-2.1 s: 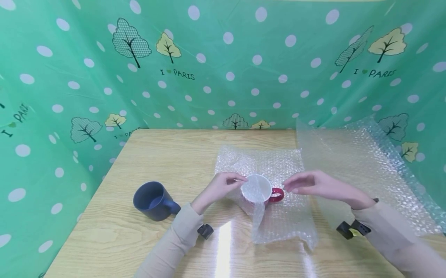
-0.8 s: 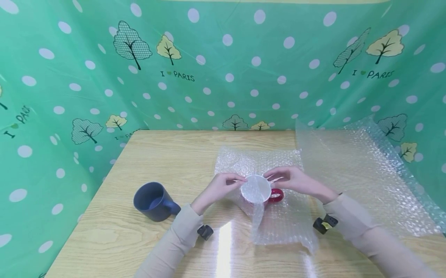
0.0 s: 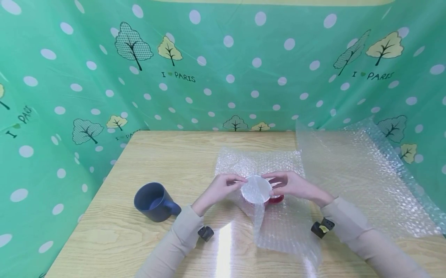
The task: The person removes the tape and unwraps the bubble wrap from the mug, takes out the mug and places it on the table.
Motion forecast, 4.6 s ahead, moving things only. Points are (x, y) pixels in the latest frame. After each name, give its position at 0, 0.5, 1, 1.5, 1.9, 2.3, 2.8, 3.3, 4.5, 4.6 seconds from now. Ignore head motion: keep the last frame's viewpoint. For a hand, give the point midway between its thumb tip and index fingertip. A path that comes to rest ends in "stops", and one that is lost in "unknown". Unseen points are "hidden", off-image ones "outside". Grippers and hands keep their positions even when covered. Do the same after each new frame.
bubble wrap sheet: (266, 202) (266, 203) (266, 203) (265, 205) (265, 207) (264, 210) (263, 212) (262, 214) stops
left hand: (243, 184) (243, 184) (240, 185) (238, 186) (235, 189) (230, 192) (226, 197) (221, 201) (215, 215) (214, 216)

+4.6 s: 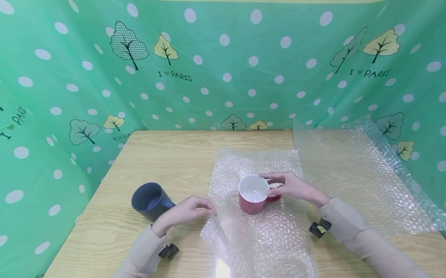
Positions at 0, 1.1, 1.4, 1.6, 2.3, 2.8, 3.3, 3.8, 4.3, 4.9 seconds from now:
red mug with white inside: (253, 195) (254, 195) (253, 194) (253, 194) (253, 194) (253, 194) (253, 194) (254, 194) (253, 194) (241, 186)
left hand: (211, 216) (210, 215) (213, 207) (218, 202) (236, 187) (243, 188) (247, 191) (249, 193) (249, 193) (236, 182)
right hand: (262, 186) (262, 186) (264, 186) (267, 186) (277, 188) (278, 191) (277, 192) (277, 195) (276, 195) (263, 184)

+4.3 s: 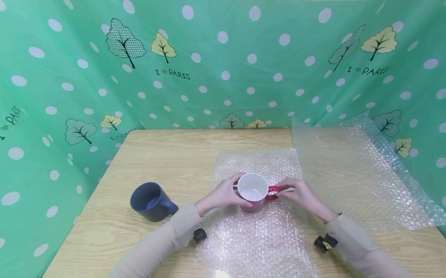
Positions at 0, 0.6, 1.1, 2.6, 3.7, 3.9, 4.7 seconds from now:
red mug with white inside: (252, 193) (241, 185) (223, 179) (193, 174) (190, 176) (189, 176) (187, 171)
left hand: (249, 192) (235, 181) (218, 176) (188, 169) (185, 171) (184, 171) (179, 170)
right hand: (275, 194) (262, 182) (244, 173) (206, 161) stops

